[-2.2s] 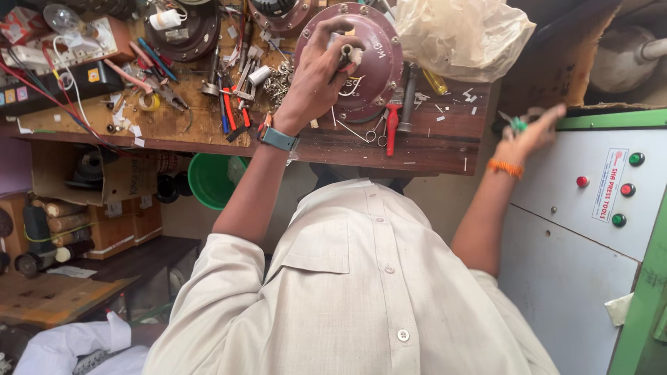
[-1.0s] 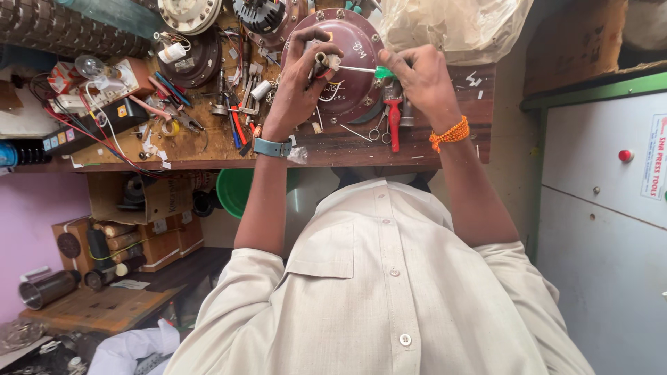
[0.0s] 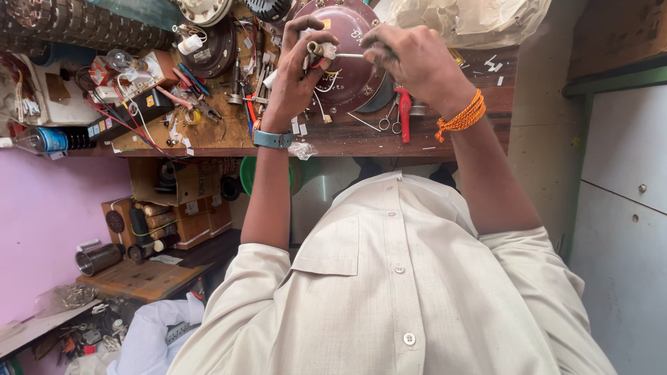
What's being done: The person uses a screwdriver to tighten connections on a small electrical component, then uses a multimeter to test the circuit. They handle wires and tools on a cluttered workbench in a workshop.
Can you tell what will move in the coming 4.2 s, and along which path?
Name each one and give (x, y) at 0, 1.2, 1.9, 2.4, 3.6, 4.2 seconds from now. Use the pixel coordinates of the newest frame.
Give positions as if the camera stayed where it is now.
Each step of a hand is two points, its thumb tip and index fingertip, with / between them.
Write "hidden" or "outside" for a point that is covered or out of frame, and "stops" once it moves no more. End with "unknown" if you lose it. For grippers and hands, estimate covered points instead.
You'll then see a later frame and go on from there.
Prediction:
green-handled screwdriver: (370, 56) (352, 61) (341, 49) (328, 45) (443, 85) (400, 14)
maroon ceiling fan motor with wiring: (331, 56) (312, 55) (305, 52) (291, 48) (289, 51) (305, 44)
left hand: (331, 61)/(332, 41) (310, 65)/(304, 31) (315, 74)/(299, 28) (295, 54)/(286, 22) (288, 56)/(285, 25) (297, 54)/(301, 23)
right hand: (364, 66)/(365, 40) (327, 67)/(329, 66) (318, 56)/(319, 58) (306, 47)/(308, 53) (436, 104)/(455, 64) (396, 15)/outside

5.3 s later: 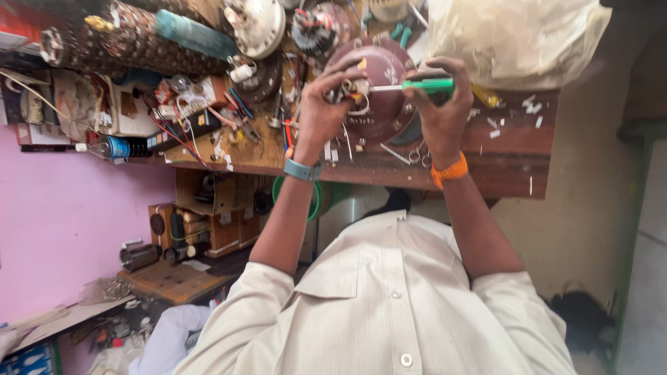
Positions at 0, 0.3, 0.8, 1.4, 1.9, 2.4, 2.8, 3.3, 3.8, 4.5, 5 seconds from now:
green-handled screwdriver: (413, 85) (414, 78) (418, 72) (420, 51) (461, 40) (408, 112) (369, 97) (395, 92) (388, 111) (378, 108) (375, 103)
maroon ceiling fan motor with wiring: (368, 90) (370, 86) (375, 88) (371, 75) (364, 71) (346, 76) (320, 82) (340, 83) stops
left hand: (358, 103)/(367, 75) (361, 93)/(368, 67) (366, 93)/(373, 67) (365, 70)/(366, 46) (370, 83)/(353, 36) (342, 81)/(333, 50) (322, 99)/(301, 66) (319, 142)/(331, 130) (336, 140)/(345, 131) (338, 108)/(342, 89) (342, 105)/(339, 92)
right hand: (401, 84)/(429, 58) (414, 82)/(442, 49) (416, 79)/(450, 30) (414, 65)/(455, 12) (474, 29)/outside (395, 109)/(387, 100) (354, 93)/(360, 90) (372, 83)/(378, 86) (364, 101)/(366, 96) (358, 97)/(361, 93) (351, 94)/(352, 84)

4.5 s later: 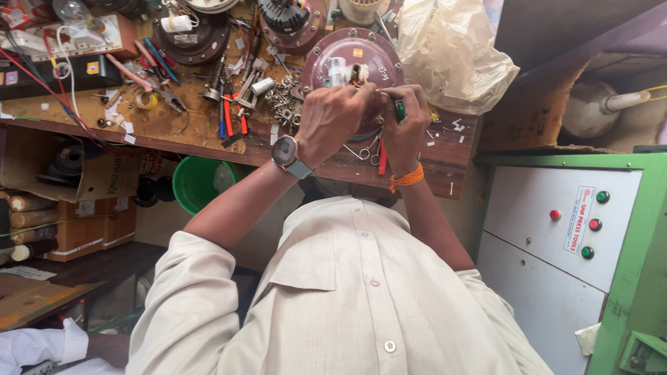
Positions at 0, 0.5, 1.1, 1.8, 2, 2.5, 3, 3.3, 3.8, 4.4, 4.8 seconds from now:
green-handled screwdriver: (399, 109) (404, 105) (407, 118) (400, 138) (416, 104) (402, 106) (398, 96) (396, 93) (387, 126) (398, 105) (391, 108)
left hand: (360, 101)/(369, 85) (372, 100)/(371, 87) (368, 97)/(367, 89) (380, 110)/(377, 103) (369, 101)/(365, 95) (372, 92)/(372, 82) (374, 87)/(370, 70) (363, 80)/(373, 71) (356, 89)/(368, 78) (368, 90)/(369, 80) (363, 85)/(373, 75)
right hand: (383, 95)/(386, 93) (382, 92)/(387, 83) (381, 117)/(392, 94) (395, 101)/(390, 116) (389, 88)/(395, 84) (384, 91)/(387, 85) (381, 80)/(385, 72) (380, 78)/(383, 70) (377, 85)/(372, 92) (375, 89)/(381, 79) (382, 81)/(383, 74)

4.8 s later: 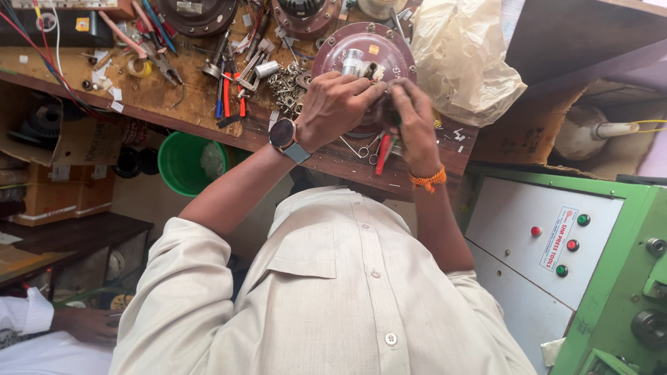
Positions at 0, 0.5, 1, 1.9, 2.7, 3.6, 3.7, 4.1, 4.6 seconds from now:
green-handled screwdriver: (396, 118) (412, 105) (412, 105) (415, 102) (423, 100) (400, 123) (402, 121) (419, 106) (405, 117)
left hand: (372, 92)/(383, 83) (376, 92)/(380, 85) (375, 93)/(381, 88) (379, 96)/(381, 86) (383, 97)/(397, 75) (394, 96)/(393, 77) (392, 92)/(393, 75) (390, 89)/(391, 76) (390, 79)/(390, 61)
right hand: (391, 90)/(393, 83) (390, 88)/(395, 82) (391, 88)/(394, 86) (398, 83)/(396, 86) (408, 76)/(400, 86) (399, 107)/(399, 78) (398, 102)/(400, 76) (396, 86)/(401, 76) (400, 93)/(398, 73)

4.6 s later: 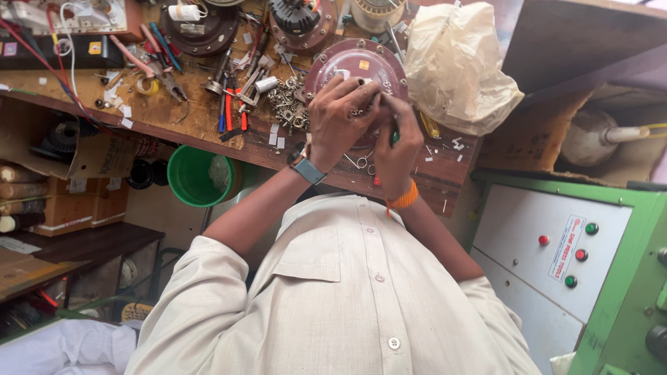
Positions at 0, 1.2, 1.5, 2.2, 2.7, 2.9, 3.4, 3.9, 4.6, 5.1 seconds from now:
green-handled screwdriver: (395, 138) (424, 103) (416, 104) (475, 107) (444, 136) (408, 112) (411, 110) (418, 107) (434, 100) (429, 95)
maroon ceiling fan motor with wiring: (355, 91) (355, 91) (355, 91) (370, 87) (359, 90) (359, 87) (365, 89) (371, 87) stops
left hand: (379, 102)/(378, 86) (380, 98)/(381, 90) (386, 94)/(381, 76) (391, 100)/(378, 56) (355, 95)/(369, 58) (359, 101)/(365, 55) (355, 98)/(369, 59) (377, 100)/(380, 69) (370, 96)/(385, 65) (378, 95)/(385, 65)
right hand: (389, 115)/(386, 96) (401, 95)/(397, 87) (399, 91)/(399, 87) (488, 78)/(487, 61) (442, 140)/(439, 134) (403, 112)/(408, 105) (407, 106)/(406, 102) (415, 105)/(415, 101) (426, 110)/(441, 96) (424, 97)/(434, 80)

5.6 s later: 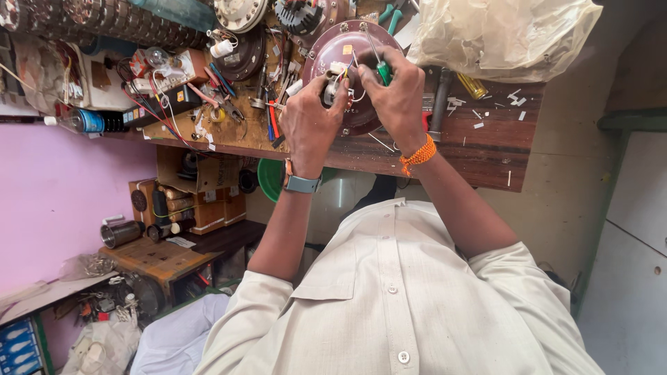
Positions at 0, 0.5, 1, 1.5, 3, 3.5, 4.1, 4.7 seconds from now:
green-handled screwdriver: (380, 65) (377, 72) (371, 69) (373, 66) (370, 72) (397, 86) (378, 101) (376, 93)
left hand: (346, 82)/(329, 76) (340, 81)/(326, 69) (337, 85)/(327, 61) (343, 97)/(327, 55) (331, 93)/(332, 64) (326, 94)/(335, 67) (332, 93)/(340, 69) (335, 93)/(341, 69)
right hand: (359, 68)/(364, 55) (360, 75)/(363, 71) (356, 75)/(353, 69) (352, 74)/(366, 53) (349, 81)/(361, 51) (388, 87)/(388, 62) (370, 108)/(379, 93) (363, 97)/(385, 88)

